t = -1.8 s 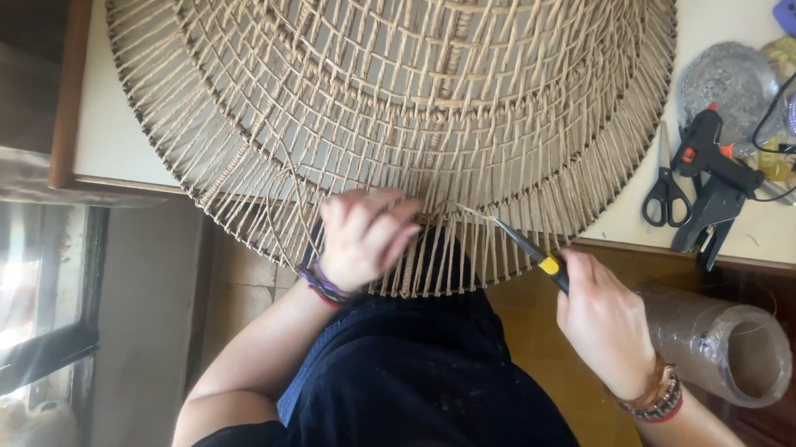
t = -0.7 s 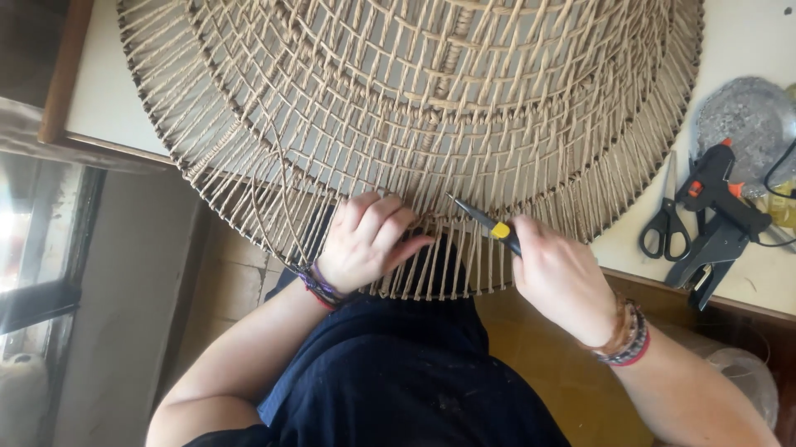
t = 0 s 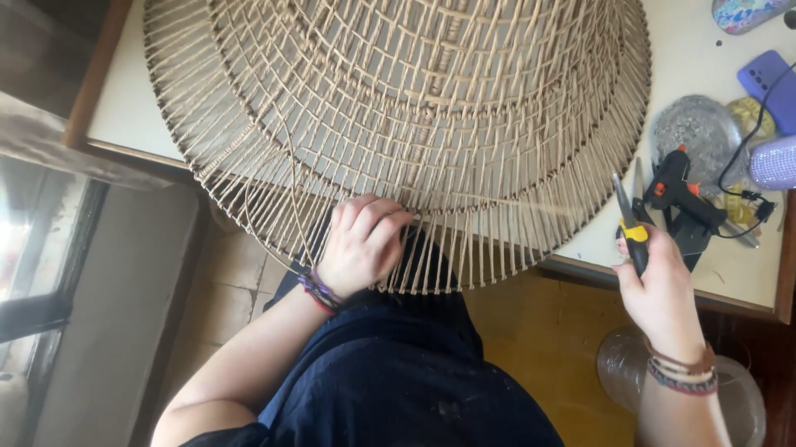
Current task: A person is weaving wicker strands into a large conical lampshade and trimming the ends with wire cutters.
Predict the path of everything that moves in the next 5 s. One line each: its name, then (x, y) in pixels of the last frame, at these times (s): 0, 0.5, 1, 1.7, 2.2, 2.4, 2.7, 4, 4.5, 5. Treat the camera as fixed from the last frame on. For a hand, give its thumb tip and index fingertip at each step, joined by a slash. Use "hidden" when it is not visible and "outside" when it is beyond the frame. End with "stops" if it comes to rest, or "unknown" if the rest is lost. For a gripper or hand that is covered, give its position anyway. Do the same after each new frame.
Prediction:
yellow and black needle-nose pliers: (633, 230) (369, 222) (382, 225) (372, 222) (360, 224) (362, 227) (354, 225) (400, 259) (404, 245) (399, 237)
long thin wicker strand: (522, 204) (440, 205) (449, 205) (513, 186) (521, 192) (501, 191) (502, 189) (469, 184) (442, 184) (498, 190)
left hand: (393, 229)/(409, 216) (377, 220)/(400, 230) (407, 221)/(386, 214) (397, 219)/(382, 210) (387, 220)/(374, 217) (390, 226)/(376, 220) (383, 223)/(370, 219) (431, 263)/(412, 258) (437, 245)/(422, 242) (425, 234)/(414, 235)
right hand: (624, 260)/(634, 233) (454, 248)/(465, 214) (465, 197)/(482, 201) (586, 200)/(594, 211) (594, 188)/(596, 203) (555, 195)/(564, 201) (566, 186)/(567, 198) (480, 195)/(498, 190) (446, 183)/(471, 201) (561, 194)/(576, 207)

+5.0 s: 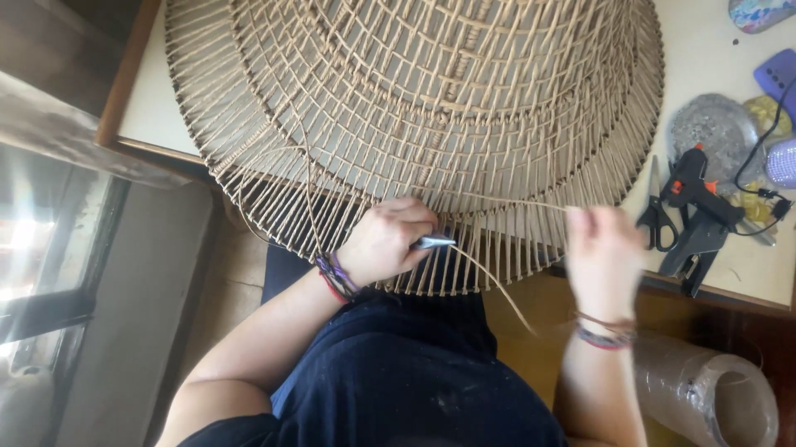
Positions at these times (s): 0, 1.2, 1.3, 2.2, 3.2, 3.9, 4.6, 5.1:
long thin wicker strand: (510, 201) (469, 195) (507, 205) (488, 202) (472, 199) (522, 194) (483, 194) (487, 200)
right hand: (572, 208)/(585, 221) (474, 196)/(483, 213) (563, 212)/(568, 227) (519, 202)/(527, 224) (492, 199)/(495, 205) (584, 219)/(588, 234) (485, 191)/(497, 191) (522, 208)/(528, 209)

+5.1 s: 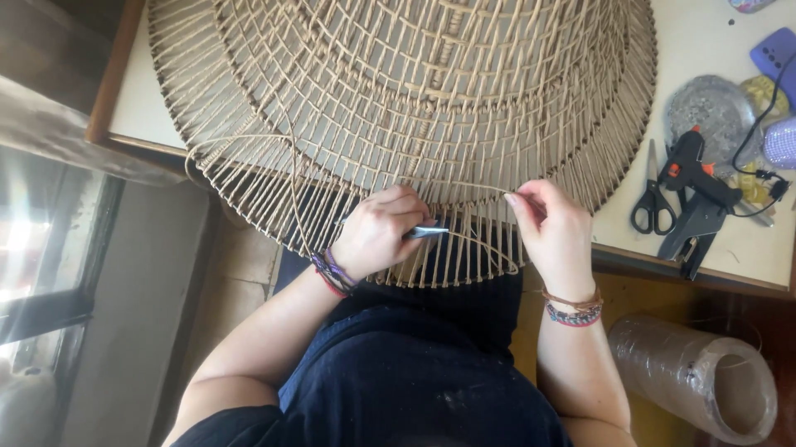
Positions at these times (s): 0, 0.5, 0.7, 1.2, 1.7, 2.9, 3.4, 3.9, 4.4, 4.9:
long thin wicker strand: (475, 186) (460, 186) (455, 185) (478, 185) (486, 166) (505, 191) (508, 195) (511, 195) (511, 194) (487, 190)
right hand: (510, 193)/(517, 194) (482, 195)/(488, 193) (475, 190)/(477, 193) (528, 192)/(540, 191) (498, 183)/(512, 184) (569, 198)/(576, 217) (574, 203)/(576, 221) (592, 197)/(590, 212) (578, 203)/(589, 207) (546, 194)/(552, 189)

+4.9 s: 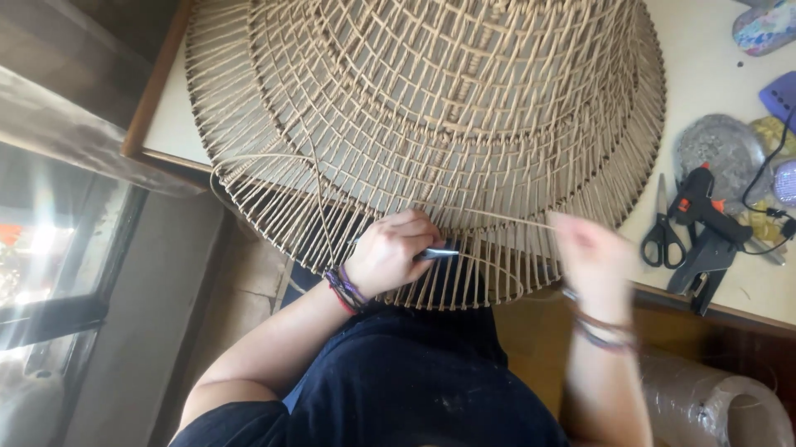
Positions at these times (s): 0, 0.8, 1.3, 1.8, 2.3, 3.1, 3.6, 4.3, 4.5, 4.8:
yellow and black needle-nose pliers: (412, 253) (412, 254) (413, 253) (412, 251) (411, 253) (409, 252) (411, 252) (327, 270) (323, 246) (332, 234)
long thin wicker strand: (498, 217) (491, 194) (453, 207) (463, 211) (466, 212) (519, 224) (488, 220) (427, 224) (432, 224) (436, 216)
large conical wicker lampshade: (433, 114) (436, 115) (434, 118) (433, 118) (433, 117) (430, 114) (438, 108) (415, 114) stops
left hand: (446, 250)/(437, 245) (441, 248)/(430, 251) (441, 247)/(430, 250) (439, 246)/(429, 250) (440, 247)/(429, 248) (442, 246)/(431, 245) (440, 246)/(427, 250) (356, 254)/(345, 269) (353, 226)/(338, 234) (362, 214)/(348, 219)
right hand: (555, 223)/(561, 219) (492, 217)/(507, 214) (451, 205)/(472, 223) (467, 210)/(485, 220) (483, 215)/(493, 221) (602, 233)/(612, 276) (544, 236)/(556, 259) (491, 215)/(537, 239) (496, 218)/(538, 240) (498, 217)/(536, 242)

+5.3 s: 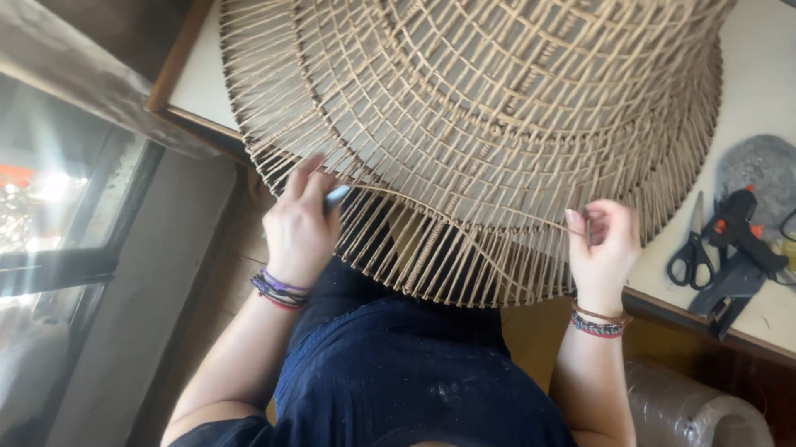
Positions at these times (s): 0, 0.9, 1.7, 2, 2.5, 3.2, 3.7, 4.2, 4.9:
yellow and black needle-nose pliers: (321, 207) (296, 99) (447, 253) (469, 255) (490, 280) (592, 229) (495, 231) (575, 280) (518, 231)
long thin wicker strand: (435, 214) (419, 148) (497, 199) (506, 218) (475, 183) (479, 177) (461, 161) (509, 210) (487, 178)
large conical wicker lampshade: (483, 109) (511, 95) (508, 92) (508, 92) (508, 92) (508, 92) (499, 83) (495, 78) (506, 87)
left hand: (342, 189)/(333, 191) (311, 75)/(313, 84) (453, 218)/(458, 188) (455, 216)/(462, 192) (377, 214)/(401, 258) (420, 184)/(425, 179) (437, 178)/(440, 175) (462, 178)/(475, 171) (481, 174)/(469, 183)
right hand: (576, 207)/(594, 209) (530, 221)/(553, 215) (438, 291)/(453, 252) (475, 283)/(474, 255) (489, 308)/(483, 301) (591, 266)/(572, 253) (511, 274)/(485, 264) (583, 316)/(588, 284) (532, 268)/(508, 263)

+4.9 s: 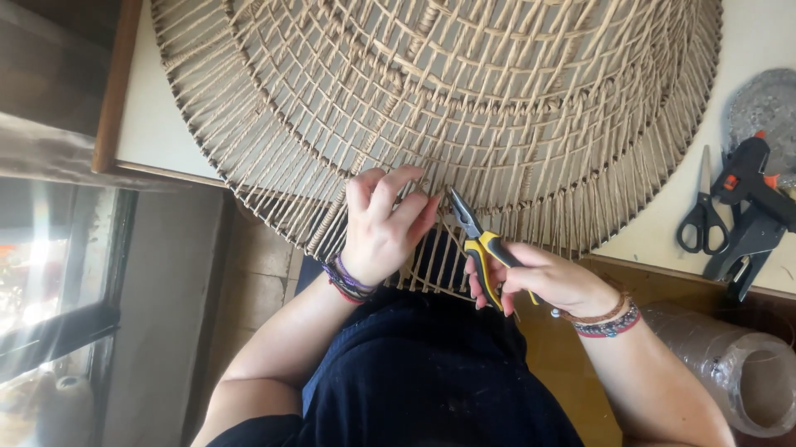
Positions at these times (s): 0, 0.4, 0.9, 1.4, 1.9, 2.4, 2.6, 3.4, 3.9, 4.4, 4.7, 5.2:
yellow and black needle-nose pliers: (483, 246) (565, 278) (505, 257) (511, 237) (566, 277) (525, 233) (525, 235) (521, 228) (574, 252) (558, 228) (554, 220) (640, 227)
long thin wicker strand: (439, 195) (479, 213) (465, 209) (465, 199) (522, 233) (482, 191) (484, 193) (481, 191) (535, 211) (513, 193) (501, 187) (568, 175)
large conical wicker lampshade: (442, 93) (436, 91) (448, 97) (448, 92) (456, 96) (464, 94) (467, 95) (460, 96) (464, 99) (475, 97) (471, 94) (456, 99)
left hand: (432, 194)/(420, 205) (418, 217)/(417, 191) (460, 205)/(447, 216) (479, 214)/(456, 178) (524, 244)/(512, 238) (476, 206)/(468, 218) (492, 209)/(480, 225) (490, 204)/(479, 201) (541, 218)/(523, 217) (514, 201)/(500, 214) (515, 213)/(517, 188) (501, 209)/(511, 168)
right hand: (502, 285)/(477, 282) (574, 313)/(585, 279) (522, 293)/(499, 284) (531, 269)/(527, 249) (571, 305)/(561, 278) (550, 266)/(518, 264) (554, 270)/(516, 263) (547, 254)/(523, 257) (578, 282)/(564, 252) (591, 256)/(552, 260) (572, 253)/(560, 224) (625, 246)/(624, 235)

